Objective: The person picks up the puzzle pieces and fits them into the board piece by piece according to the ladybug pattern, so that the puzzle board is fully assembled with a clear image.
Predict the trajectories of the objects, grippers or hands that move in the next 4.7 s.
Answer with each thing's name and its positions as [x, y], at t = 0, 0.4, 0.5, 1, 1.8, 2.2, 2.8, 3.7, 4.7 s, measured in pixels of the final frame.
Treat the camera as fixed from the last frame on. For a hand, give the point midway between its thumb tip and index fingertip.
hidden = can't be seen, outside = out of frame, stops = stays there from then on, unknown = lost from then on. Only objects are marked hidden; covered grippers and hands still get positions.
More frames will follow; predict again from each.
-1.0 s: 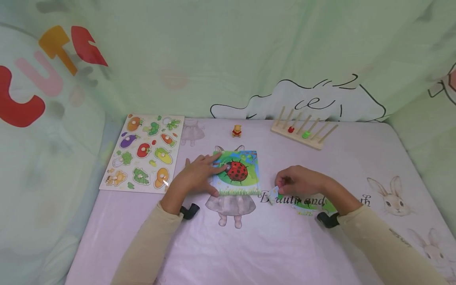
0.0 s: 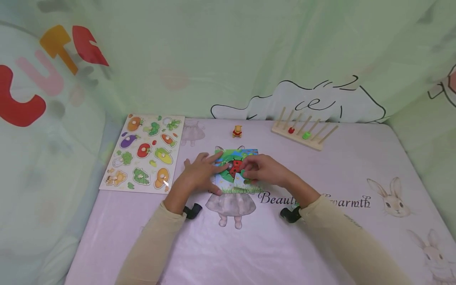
ladybug puzzle corner piece: [240, 181] [231, 182] [229, 182] [226, 183] stops
right hand: [253, 173] [245, 175] [243, 175] [240, 175] [240, 173] [243, 180] [240, 175] [238, 173] [266, 179]

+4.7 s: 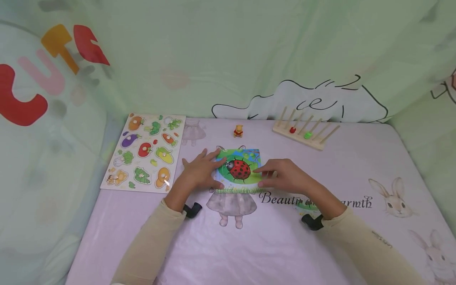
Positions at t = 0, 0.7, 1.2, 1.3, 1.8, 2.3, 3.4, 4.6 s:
ladybug puzzle edge piece: [307, 208] [307, 208] [305, 207] [305, 207] [305, 206] [305, 205] [300, 193] [262, 183]
right hand: [267, 179] [304, 193] [315, 204] [316, 206] [319, 207] [319, 204] [314, 191] [277, 178]

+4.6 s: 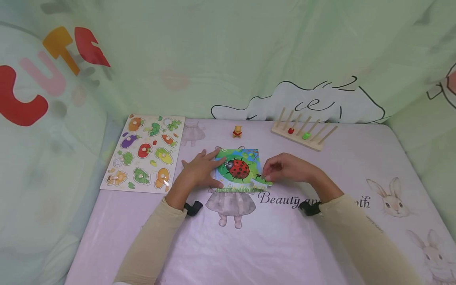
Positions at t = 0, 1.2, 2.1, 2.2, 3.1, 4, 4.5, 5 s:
ladybug puzzle edge piece: [261, 183] [241, 181] stops
right hand: [275, 178] [255, 177] [254, 178] [254, 178] [254, 173] [252, 171] stops

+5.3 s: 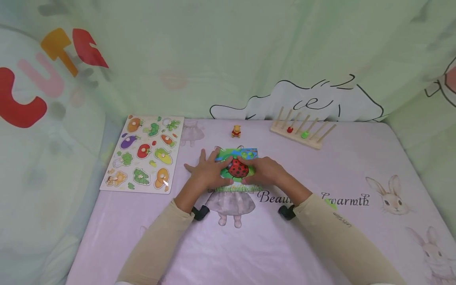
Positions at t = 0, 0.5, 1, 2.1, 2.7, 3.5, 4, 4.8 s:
light green puzzle corner piece: [331, 206] [331, 206] [331, 206] [331, 206] [328, 201] [326, 200] [316, 193] [284, 180]
right hand: [250, 169] [257, 171] [284, 180] [326, 190] [330, 192] [335, 197] [326, 190] [292, 173]

